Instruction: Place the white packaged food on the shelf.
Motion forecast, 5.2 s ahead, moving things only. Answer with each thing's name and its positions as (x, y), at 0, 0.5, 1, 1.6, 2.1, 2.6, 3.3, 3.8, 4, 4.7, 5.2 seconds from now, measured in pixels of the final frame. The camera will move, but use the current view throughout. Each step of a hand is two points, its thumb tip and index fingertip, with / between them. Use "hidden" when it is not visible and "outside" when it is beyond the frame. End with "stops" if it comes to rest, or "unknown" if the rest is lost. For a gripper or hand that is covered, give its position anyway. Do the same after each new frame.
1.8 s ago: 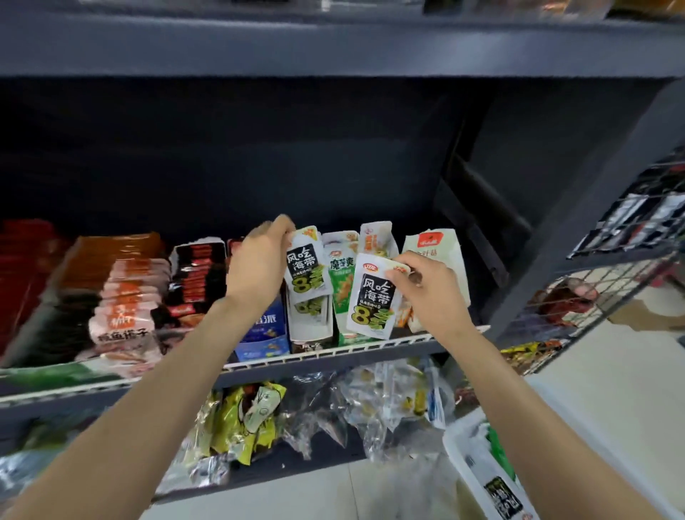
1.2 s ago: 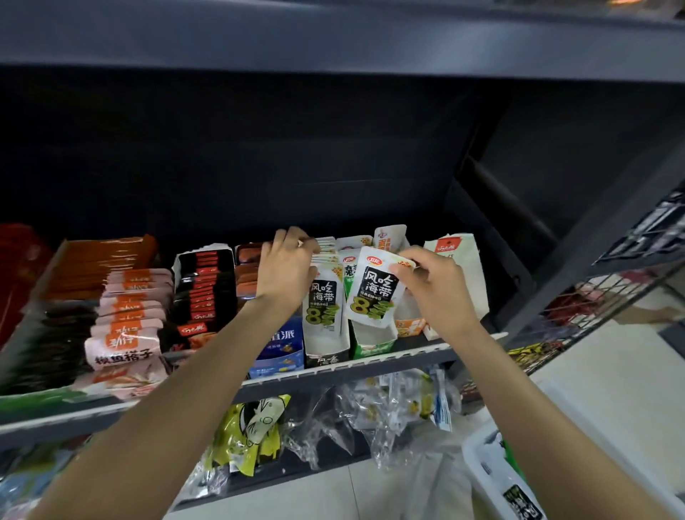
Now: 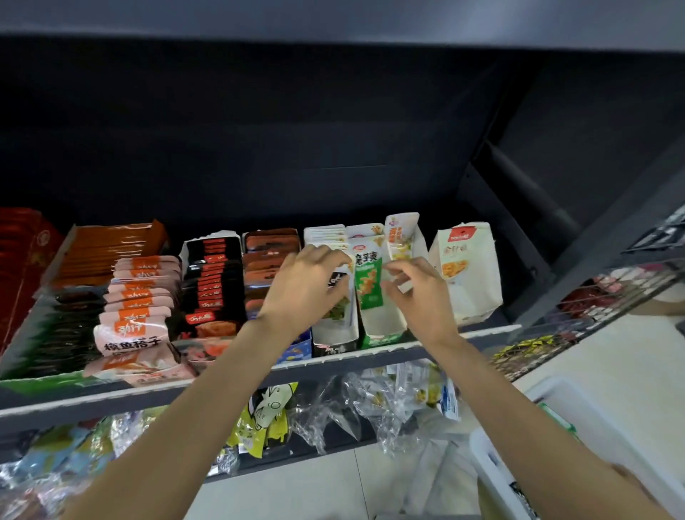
white seaweed snack packet: hidden (555, 502) (526, 473) outside (565, 511) (518, 431) (334, 292) (326, 304) hidden hidden hidden
white seaweed snack packet: hidden (577, 489) (582, 517) outside (594, 509) (569, 447) (407, 322) (353, 276) (337, 287) (331, 307) (331, 307)
left hand: (344, 271)/(347, 256) (536, 445)/(533, 430) outside/(536, 508) (559, 485)/(556, 496) (523, 474)/(528, 467) (487, 396)/(487, 395) (323, 251)/(328, 248) (304, 260)/(316, 235) (305, 266)/(314, 238) (412, 332)/(417, 316) (587, 517)/(583, 479)
right hand: (382, 281)/(382, 265) (571, 479)/(580, 463) outside/(594, 493) outside/(598, 497) outside (624, 425)/(602, 418) (448, 285)/(434, 288) (364, 238)/(356, 237) (335, 251)/(333, 255) (452, 338)/(448, 325) outside

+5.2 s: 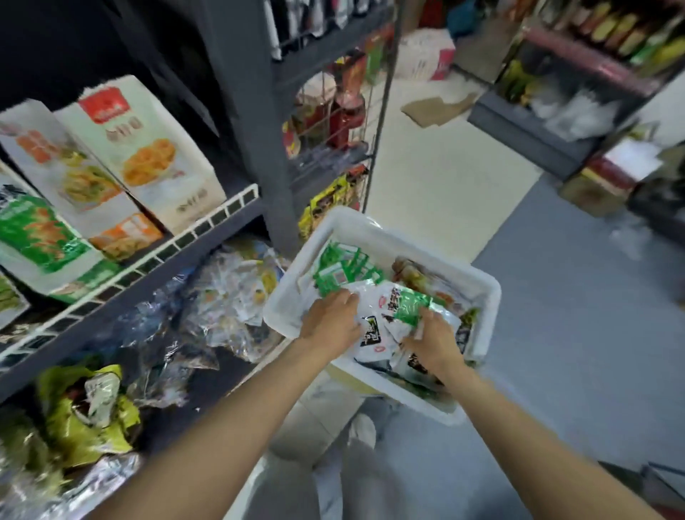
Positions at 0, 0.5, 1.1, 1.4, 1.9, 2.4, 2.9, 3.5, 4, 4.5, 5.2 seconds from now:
white seaweed snack packet: (369, 327) (374, 315) (368, 297) (371, 298) (359, 284) (44, 263) outside outside hidden hidden hidden
white seaweed snack packet: (420, 356) (420, 339) (423, 326) (422, 323) (412, 294) (215, 243) (11, 251) outside outside outside outside
left hand: (361, 317)/(357, 289) (383, 355)/(368, 289) (368, 322)/(372, 323) (377, 318)/(376, 322) (340, 257)/(344, 258) outside outside outside outside outside (367, 321)/(359, 285)
right hand: (404, 334)/(420, 304) (412, 360)/(420, 301) (433, 330)/(428, 293) (408, 364)/(419, 305) (417, 267)/(419, 273) (202, 204)/(211, 217) outside outside outside (24, 238)/(14, 219) (405, 333)/(423, 313)

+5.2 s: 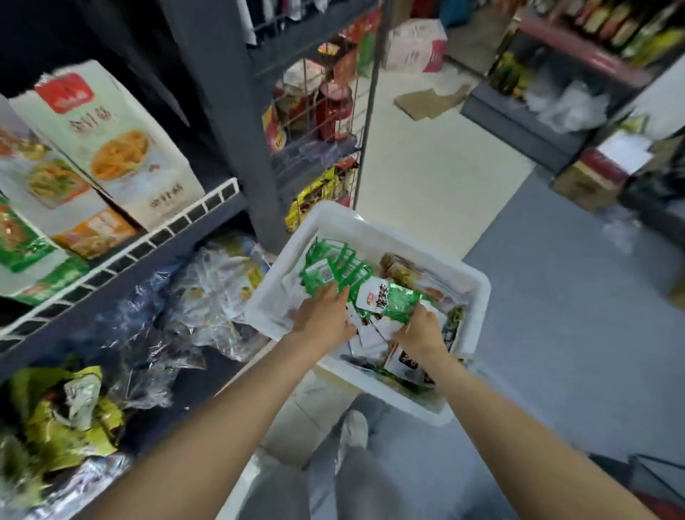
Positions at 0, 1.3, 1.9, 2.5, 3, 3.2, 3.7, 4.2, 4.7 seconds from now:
white seaweed snack packet: (296, 305) (309, 313) (296, 299) outside outside outside outside hidden hidden
white seaweed snack packet: (408, 358) (407, 327) (379, 284) (100, 239) outside outside outside outside outside
left hand: (353, 320)/(345, 282) (344, 333)/(327, 293) (263, 271)/(264, 268) outside outside outside outside outside outside
right hand: (393, 331)/(411, 311) (415, 324)/(399, 292) (393, 266)/(390, 258) (94, 196)/(86, 190) outside outside outside outside outside

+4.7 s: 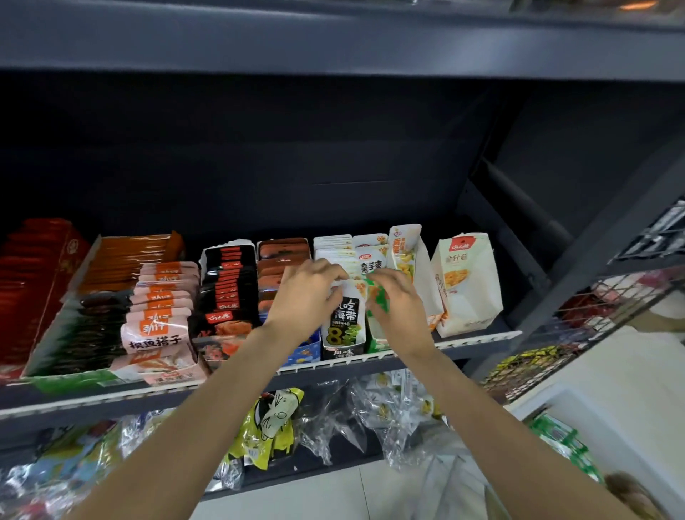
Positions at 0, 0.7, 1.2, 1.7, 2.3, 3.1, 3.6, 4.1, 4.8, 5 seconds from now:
white seaweed snack packet: hidden hidden hidden hidden outside outside outside outside (442, 366) (378, 334)
white seaweed snack packet: hidden hidden hidden hidden hidden hidden outside outside (483, 355) (446, 313)
left hand: (342, 282)/(347, 270) (584, 502)/(581, 479) outside outside/(619, 519) outside outside outside (644, 506)/(641, 509) (409, 323)/(404, 317) (348, 283)/(350, 274)
right hand: (371, 299)/(366, 273) outside outside outside outside outside outside outside (531, 342)/(522, 331) (477, 293)/(471, 288)

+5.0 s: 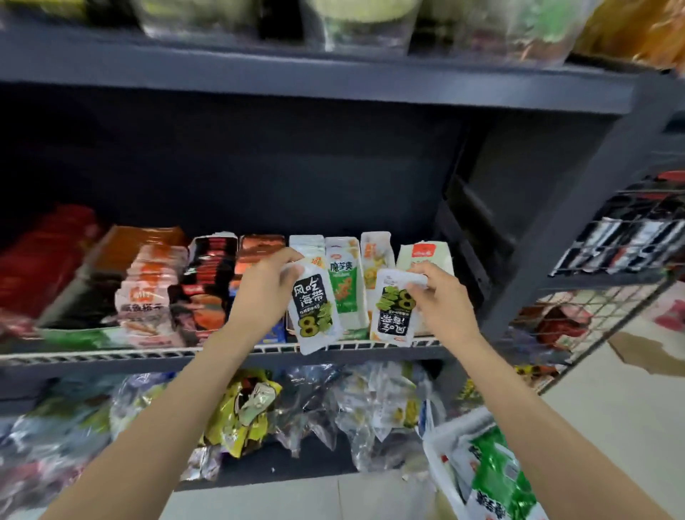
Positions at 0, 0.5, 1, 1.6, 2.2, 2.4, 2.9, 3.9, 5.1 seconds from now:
white seaweed snack packet: (311, 306) (301, 291) (296, 312) (296, 312) hidden hidden hidden hidden hidden
white seaweed snack packet: (396, 308) (364, 286) (356, 275) (300, 281) (306, 296) (310, 311) stops
white seaweed snack packet: (489, 428) (489, 428) (489, 428) (489, 428) (489, 428) (489, 428) (489, 428) (489, 428) (493, 454)
left hand: (295, 264)/(300, 258) (302, 260)/(310, 260) (306, 270)/(299, 259) (262, 260)/(265, 259) (295, 260)/(300, 251) (295, 277)/(309, 267) (367, 318)/(368, 312) (472, 438)/(477, 417) (470, 424)/(467, 417)
right hand: (408, 283)/(403, 278) (370, 256)/(365, 252) (379, 253)/(381, 252) (317, 304)/(319, 281) (323, 271)/(321, 268) (326, 288)/(322, 280) (388, 324)/(387, 311) outside/(514, 479) (496, 504)/(502, 474)

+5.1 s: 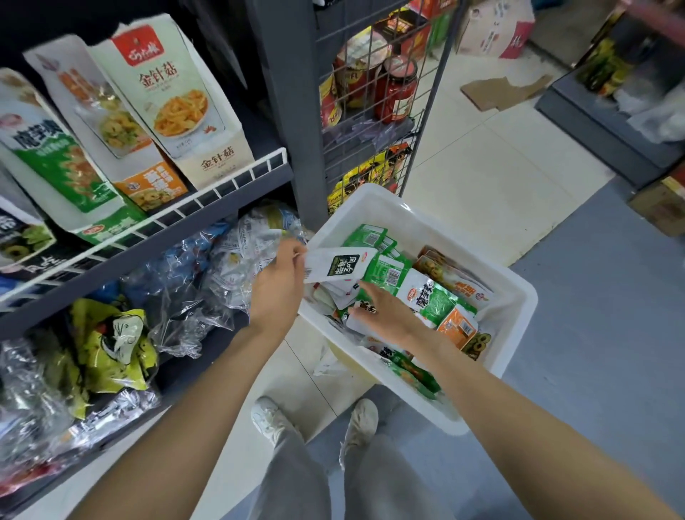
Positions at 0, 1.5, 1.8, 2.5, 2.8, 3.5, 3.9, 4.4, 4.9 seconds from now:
white seaweed snack packet: (339, 265) (134, 190) outside outside outside outside outside outside outside
white seaweed snack packet: (358, 312) (202, 209) (36, 141) outside outside outside outside outside outside
left hand: (299, 253)/(297, 246) (116, 213)/(82, 171) outside outside outside outside outside outside outside
right hand: (350, 306)/(357, 276) (183, 186)/(181, 165) (34, 139)/(23, 102) outside outside outside outside outside outside

